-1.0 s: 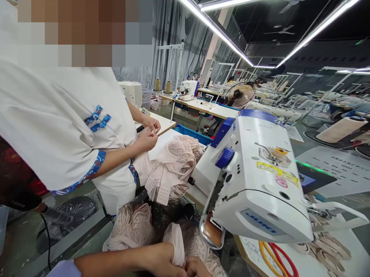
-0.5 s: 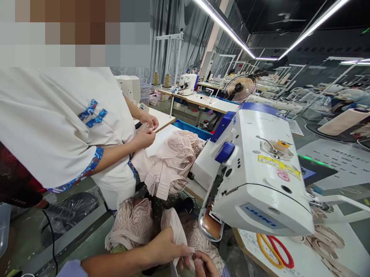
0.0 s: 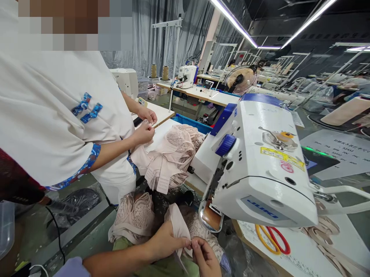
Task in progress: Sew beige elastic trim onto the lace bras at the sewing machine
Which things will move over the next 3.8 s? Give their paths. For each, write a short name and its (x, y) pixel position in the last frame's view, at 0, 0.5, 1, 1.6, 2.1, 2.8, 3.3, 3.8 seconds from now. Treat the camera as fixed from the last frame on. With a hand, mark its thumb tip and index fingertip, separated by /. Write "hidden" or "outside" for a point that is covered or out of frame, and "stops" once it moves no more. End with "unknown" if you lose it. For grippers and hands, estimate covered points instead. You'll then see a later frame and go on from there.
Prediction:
beige lace bra: (180, 225) (187, 220) (190, 220) (193, 225) (194, 222) (200, 229) (202, 230) (205, 231)
left hand: (192, 243)/(189, 248) (197, 231)/(196, 231) (198, 238)/(195, 242) (200, 245)/(192, 248) (200, 238)/(188, 241) (207, 247)/(196, 249) (207, 247)/(196, 246) (207, 236)/(200, 230)
right hand: (196, 240)/(192, 246) (200, 239)/(198, 234) (203, 240)/(201, 240) (202, 251)/(199, 253) (210, 250)/(206, 245) (209, 252)/(207, 250) (209, 251)/(206, 254) (219, 248)/(215, 248)

